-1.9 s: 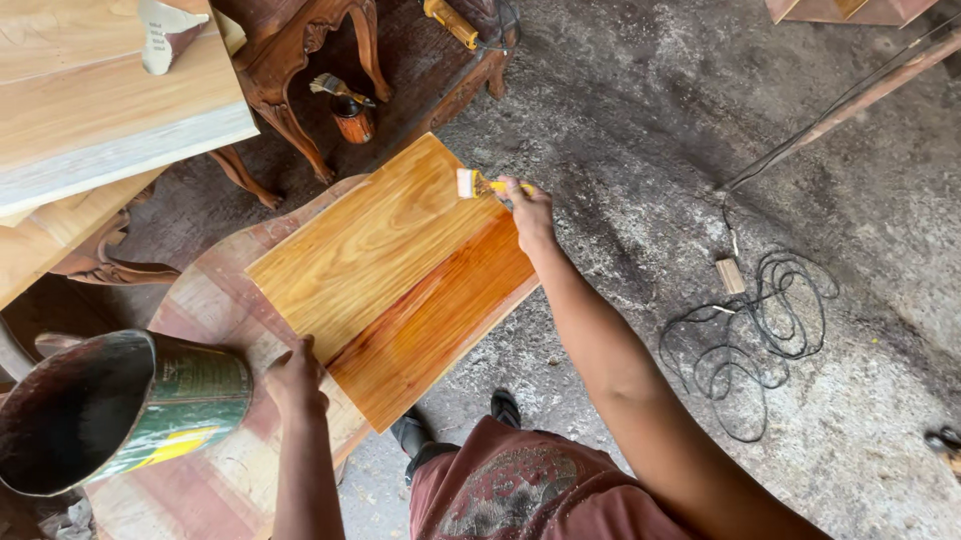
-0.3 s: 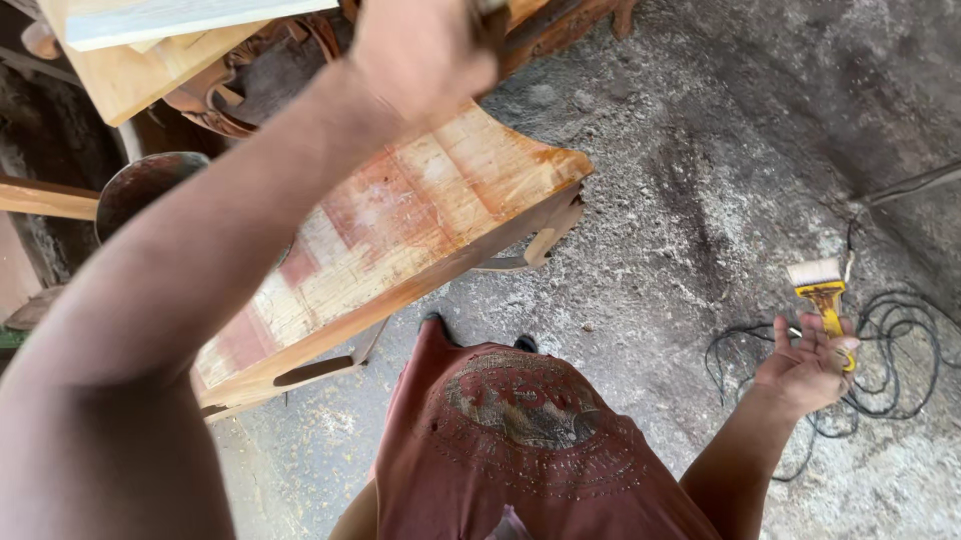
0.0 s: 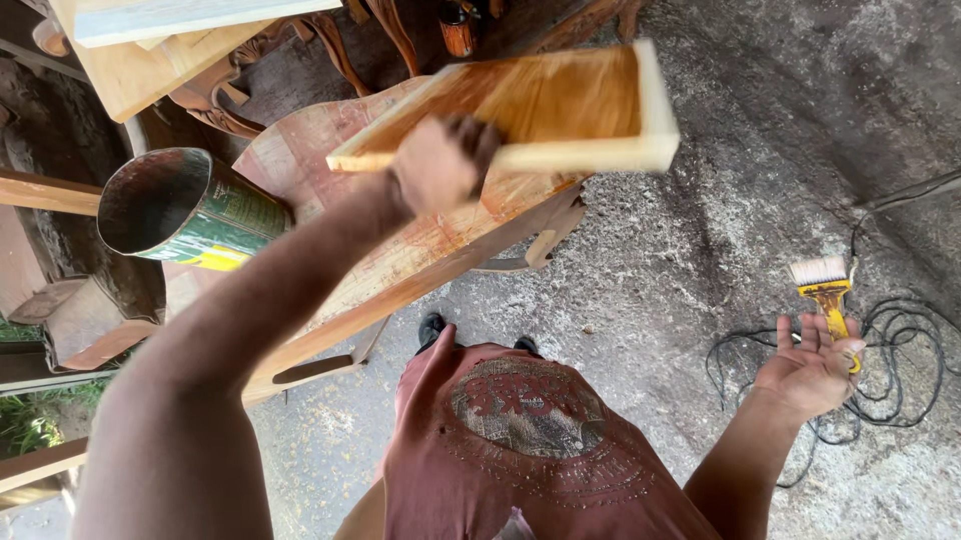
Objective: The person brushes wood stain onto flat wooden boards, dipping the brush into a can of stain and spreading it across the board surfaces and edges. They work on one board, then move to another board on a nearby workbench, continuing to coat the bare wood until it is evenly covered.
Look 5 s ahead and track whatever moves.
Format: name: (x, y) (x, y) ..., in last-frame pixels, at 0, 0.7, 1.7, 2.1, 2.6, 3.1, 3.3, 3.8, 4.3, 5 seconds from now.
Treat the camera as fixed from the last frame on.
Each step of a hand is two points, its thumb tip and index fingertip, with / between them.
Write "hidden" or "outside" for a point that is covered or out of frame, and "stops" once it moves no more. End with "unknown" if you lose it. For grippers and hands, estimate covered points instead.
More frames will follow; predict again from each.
two-tone wooden board: (518, 108) (480, 192) (482, 174) stops
yellow-handled paintbrush: (830, 303) (674, 274) (426, 233) (344, 242) (264, 240) (276, 270) (290, 258) (328, 225) (360, 213) (454, 151)
green and yellow stain can: (192, 213) (192, 213) (174, 201) (158, 203) (177, 216) (158, 229) (173, 234) (183, 229) (174, 226) (136, 237)
left hand: (497, 145)/(498, 135) (430, 283)/(432, 260) (160, 230)/(177, 224) (140, 207)/(135, 165) (176, 218)/(164, 167) (196, 237)/(177, 185) (210, 241)/(191, 191) (192, 232)/(181, 194) (169, 243)/(159, 212) (110, 304)/(128, 306)
right hand: (866, 343)/(852, 319) (704, 289)/(701, 282) (437, 239)/(442, 224) (357, 258)/(357, 238) (283, 254)/(267, 236) (274, 275)/(273, 267) (298, 257)/(313, 262) (335, 219)/(337, 210) (382, 205)/(377, 199) (468, 147)/(467, 142)

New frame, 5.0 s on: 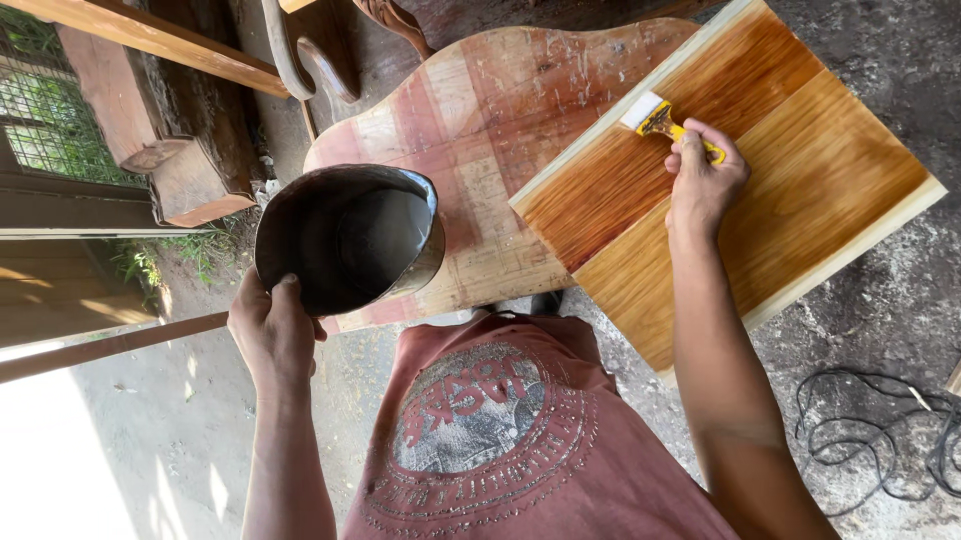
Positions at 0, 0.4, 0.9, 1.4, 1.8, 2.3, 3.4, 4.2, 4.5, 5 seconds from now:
yellow-handled paintbrush: (670, 129) (603, 164) (623, 144) (681, 95) outside (762, 12) (586, 163) (553, 189) (512, 209) (523, 206)
green and yellow stain can: (350, 240) (358, 230) (357, 222) (384, 209) (389, 222) (376, 228) (364, 239) (362, 243) (366, 225) (343, 220)
left hand: (287, 275)/(301, 274) (302, 268)/(312, 263) (304, 260)/(314, 260) (327, 244)/(335, 234) (328, 253)/(331, 232) (323, 264)/(326, 247) (318, 288)/(322, 272) (317, 298)/(317, 274) (315, 275)/(312, 246) (285, 259)/(286, 225)
right hand: (692, 130)/(691, 122) (618, 163)/(616, 158) (643, 139)/(641, 135) (702, 87)/(699, 84) outside (786, 9)/(785, 1) (595, 168)/(595, 164) (561, 200)/(562, 188) (529, 244)/(521, 217) (533, 245)/(530, 216)

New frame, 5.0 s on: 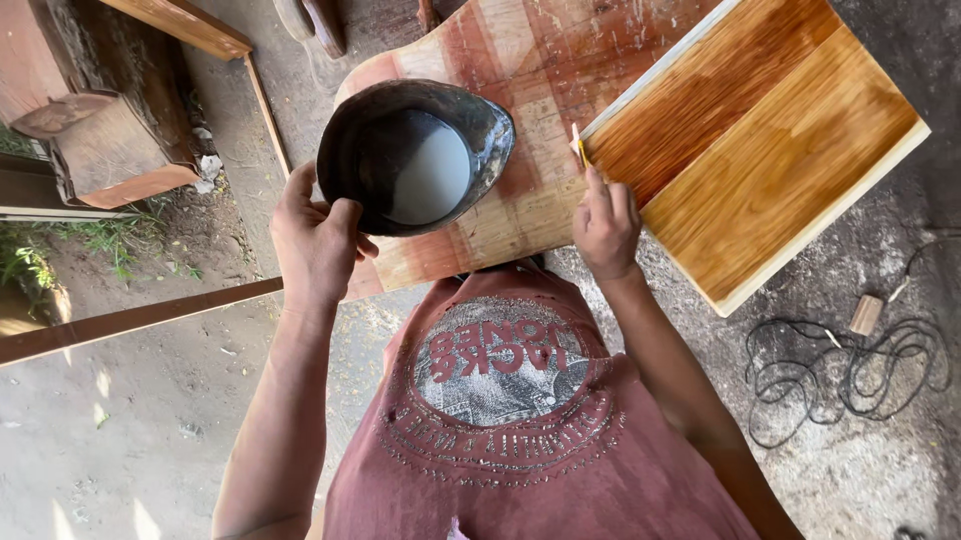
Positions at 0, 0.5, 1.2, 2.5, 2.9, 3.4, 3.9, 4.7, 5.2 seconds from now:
yellow-handled paintbrush: (583, 156) (574, 149) (737, 19) (772, 305) (726, 299) (712, 313) (755, 318) (691, 375) (815, 286)
green and yellow stain can: (414, 158) (407, 153) (429, 178) (510, 292) (523, 341) (555, 387) (573, 372) (651, 368) (686, 353)
left hand: (347, 202)/(341, 164) (341, 201)/(328, 161) (387, 225)/(361, 197) (463, 336)/(458, 303) (490, 394)/(475, 363) (530, 449)/(513, 420) (538, 426)/(520, 394) (607, 391)/(582, 344) (630, 386)/(617, 342)
right hand: (589, 198)/(592, 165) (592, 184)/(593, 157) (758, 16)/(760, 6) (791, 307)/(793, 304) (744, 303)/(743, 298) (710, 339)/(714, 331) (763, 326)/(769, 318) (704, 380)/(702, 378) (842, 292)/(839, 284)

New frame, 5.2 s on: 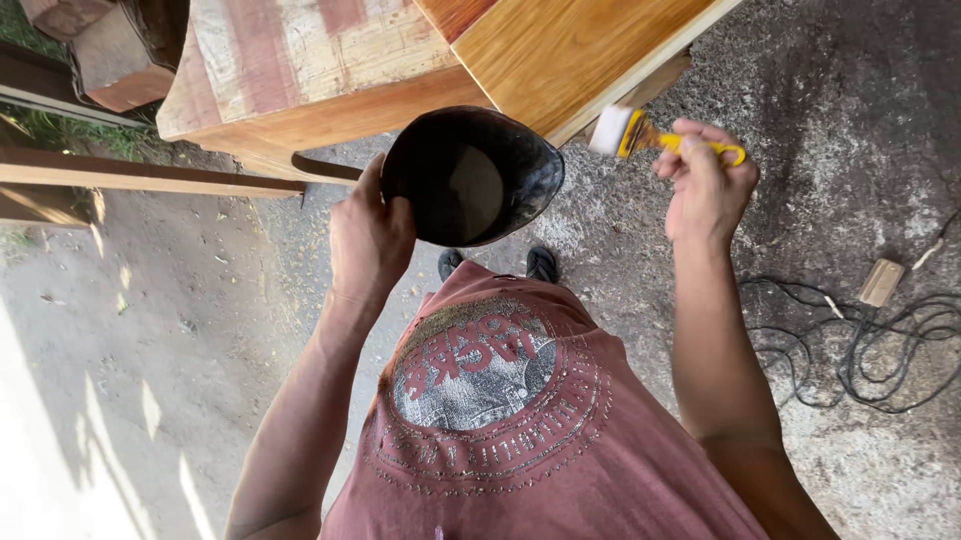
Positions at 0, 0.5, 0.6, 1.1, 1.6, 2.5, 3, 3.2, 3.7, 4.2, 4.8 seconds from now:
yellow-handled paintbrush: (661, 139) (601, 157) (636, 128) (633, 152) (618, 168) (607, 146) (645, 114) (756, 41) outside (751, 17) (762, 7)
green and yellow stain can: (470, 177) (439, 189) (434, 190) (430, 192) (439, 191) (434, 197) (432, 204) (432, 201) (436, 200) (434, 196) (431, 205)
left hand: (394, 195)/(388, 152) (364, 212)/(371, 176) (361, 214)/(368, 178) (356, 217)/(367, 190) (368, 210)/(378, 188) (363, 218)/(369, 185) (364, 222)/(367, 191) (360, 221)/(365, 185) (365, 224)/(372, 190) (365, 215)/(364, 183) (365, 229)/(365, 195)
right hand: (690, 145)/(685, 135) (617, 155)/(613, 152) (652, 125)/(648, 123) (628, 169)/(629, 155) (615, 189)/(619, 165) (619, 147)/(617, 146) (662, 107)/(663, 112) (734, 55)/(726, 61) (803, 15)/outside (780, 0)/(772, 14) (750, 33)/(743, 24)

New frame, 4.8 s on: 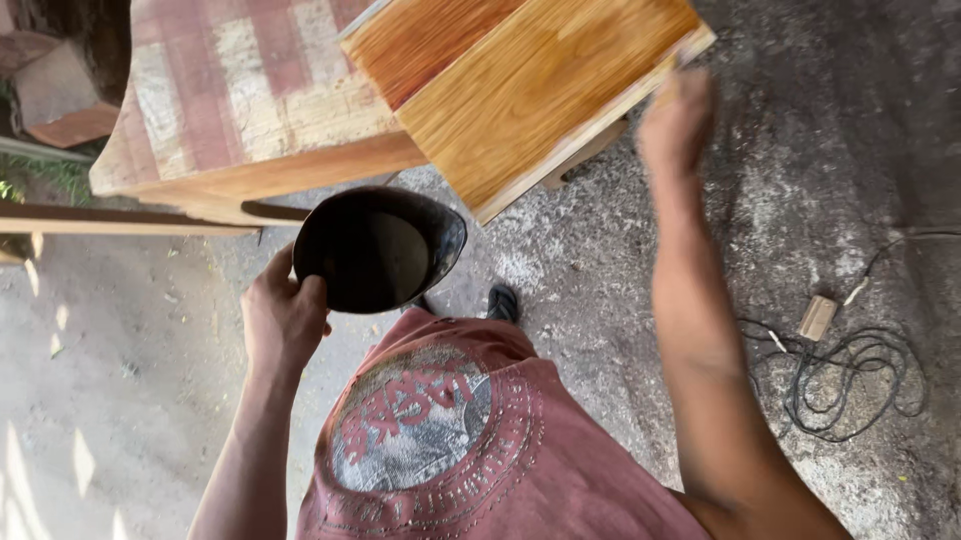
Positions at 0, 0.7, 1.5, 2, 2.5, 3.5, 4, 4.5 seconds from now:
yellow-handled paintbrush: (677, 69) (703, 60) (639, 137) (558, 216) (547, 214) (532, 212) (650, 120) (750, 54)
left hand: (311, 275)/(312, 240) (319, 275)/(322, 237) (311, 275)/(317, 237) (324, 257)/(312, 215) (353, 254)/(326, 202) (306, 243)/(308, 223) (308, 260)/(311, 234) (302, 272)/(304, 238)
right hand: (670, 91)/(663, 83) (718, 51)/(715, 40) (642, 140)/(644, 127) (571, 220)/(567, 208) (406, 259)/(408, 259) (545, 215)/(541, 207) (666, 111)/(662, 108) (761, 36)/(752, 30)

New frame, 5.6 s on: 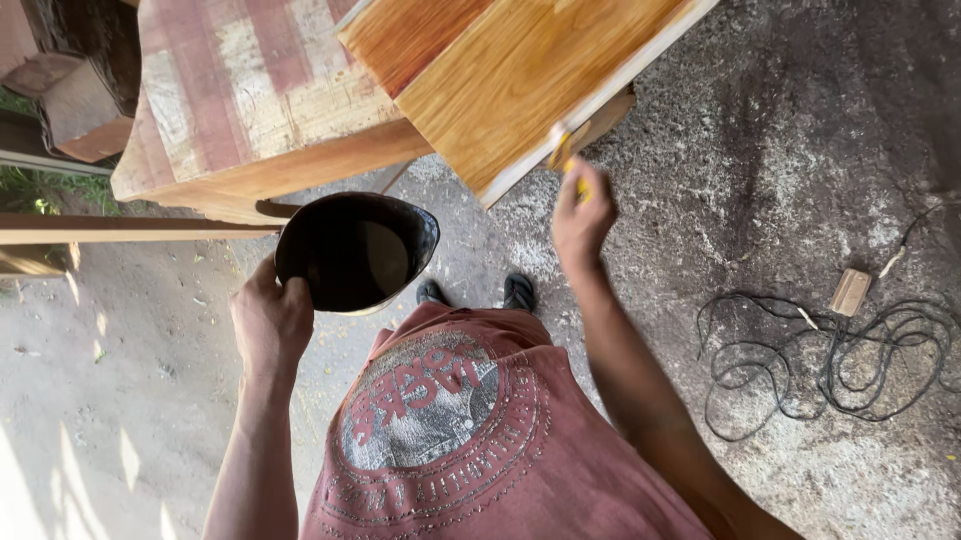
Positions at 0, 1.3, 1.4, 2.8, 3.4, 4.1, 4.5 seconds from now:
yellow-handled paintbrush: (569, 156) (489, 214) (477, 225) (420, 40) outside outside (790, 174)
green and yellow stain can: (357, 252) (349, 265) (348, 265) (185, 56) (179, 11) (196, 6) outside
left hand: (290, 273)/(289, 251) (284, 298)/(284, 270) (285, 300)/(285, 270) (113, 92)/(122, 62) (102, 40)/(113, 10) (119, 27)/outside outside
right hand: (572, 175)/(570, 167) (489, 248)/(481, 234) (489, 245)/(483, 232) (430, 31)/(432, 30) outside outside (821, 198)/(817, 195)

